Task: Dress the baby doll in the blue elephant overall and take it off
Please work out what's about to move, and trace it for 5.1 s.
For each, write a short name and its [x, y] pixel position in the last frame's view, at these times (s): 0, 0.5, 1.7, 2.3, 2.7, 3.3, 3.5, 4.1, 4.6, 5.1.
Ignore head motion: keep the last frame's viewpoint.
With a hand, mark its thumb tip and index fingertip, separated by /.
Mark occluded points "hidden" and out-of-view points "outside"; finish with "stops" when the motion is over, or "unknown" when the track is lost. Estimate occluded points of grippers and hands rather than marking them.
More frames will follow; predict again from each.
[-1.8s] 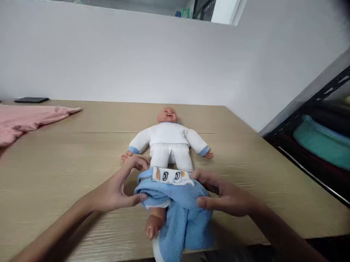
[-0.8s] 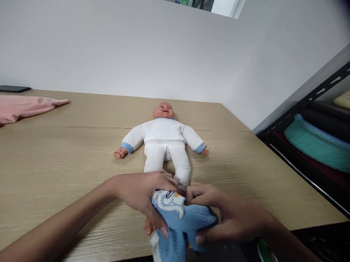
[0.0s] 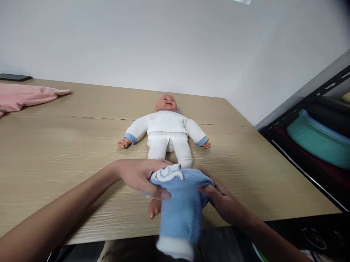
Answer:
blue elephant overall: [180, 202] [178, 187] [190, 197] [188, 197] [191, 199] [188, 191] [191, 186] [186, 174] [176, 180] [176, 178]
left hand: [170, 203]/[167, 191] [167, 203]/[173, 199] [177, 199]/[181, 185] [177, 186]/[185, 177] [179, 193]/[193, 169] [172, 195]/[195, 163] [175, 189]/[189, 176] [187, 185]/[182, 167] [148, 187]/[148, 187] [155, 185]/[153, 179]
right hand: [193, 185]/[181, 177] [190, 185]/[179, 186] [197, 206]/[189, 192] [192, 212]/[185, 189] [193, 214]/[184, 189] [195, 199]/[199, 184] [198, 193]/[203, 182] [196, 179]/[192, 165] [198, 160]/[198, 160] [194, 169]/[193, 164]

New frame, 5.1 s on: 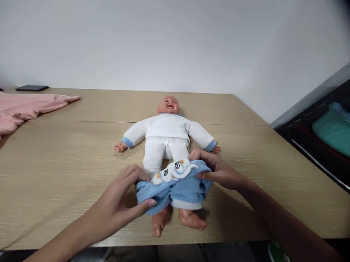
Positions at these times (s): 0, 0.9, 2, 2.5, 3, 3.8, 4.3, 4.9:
blue elephant overall: [173, 185] [172, 168] [173, 153] [173, 154] [176, 162] stops
left hand: [151, 193]/[150, 185] [155, 152]/[151, 148] [162, 133]/[157, 137] [152, 151]/[156, 143] [148, 152]/[155, 145] [161, 141]/[157, 141] [165, 139]/[159, 136] [153, 142]/[149, 141]
right hand: [193, 175]/[194, 170] [183, 149]/[185, 148] [186, 132]/[187, 135] [196, 142]/[191, 139] [196, 141]/[192, 138] [186, 134]/[188, 134] [189, 134]/[188, 137] [197, 151]/[195, 147]

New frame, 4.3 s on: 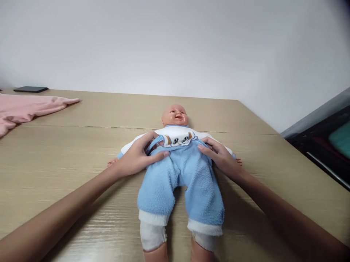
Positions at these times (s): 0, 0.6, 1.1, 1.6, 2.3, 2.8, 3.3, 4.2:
blue elephant overall: [179, 176] [179, 175] [176, 168] [179, 177] [175, 176] stops
left hand: [169, 151]/[162, 146] [154, 154]/[151, 151] [154, 153]/[153, 153] [146, 147]/[148, 149] [145, 145]/[147, 146] [144, 147]/[143, 149] [142, 158]/[143, 155] [136, 132]/[136, 136]
right hand: [196, 146]/[195, 148] [205, 164]/[202, 159] [203, 161]/[203, 163] unknown

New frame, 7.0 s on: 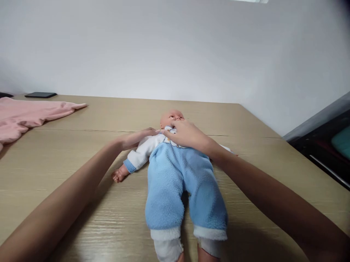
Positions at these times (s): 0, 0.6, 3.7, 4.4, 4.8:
left hand: [162, 134]/[160, 136] [154, 146]/[150, 140] [190, 129]/[192, 129] [188, 135]/[187, 133] [175, 167]/[181, 159]
right hand: [163, 130]/[167, 130] [202, 149]/[202, 147] unknown

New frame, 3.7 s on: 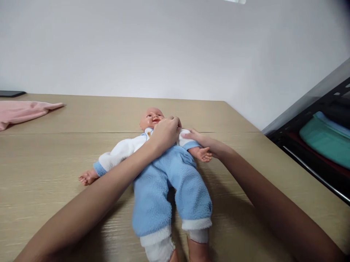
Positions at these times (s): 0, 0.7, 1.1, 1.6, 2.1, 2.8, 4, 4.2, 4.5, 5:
baby doll: [163, 151] [164, 151] [164, 152] [164, 152] [164, 152] [162, 150] [162, 140] [162, 139] [152, 141] [148, 142]
blue elephant overall: [170, 180] [170, 178] [170, 180] [170, 180] [170, 180] [170, 180] [165, 174] [164, 174] [152, 172] [147, 172]
left hand: [175, 127]/[178, 127] [173, 133]/[172, 131] [159, 166]/[166, 158] [171, 260]/[177, 224] outside/[157, 230] [196, 150]/[196, 131] unknown

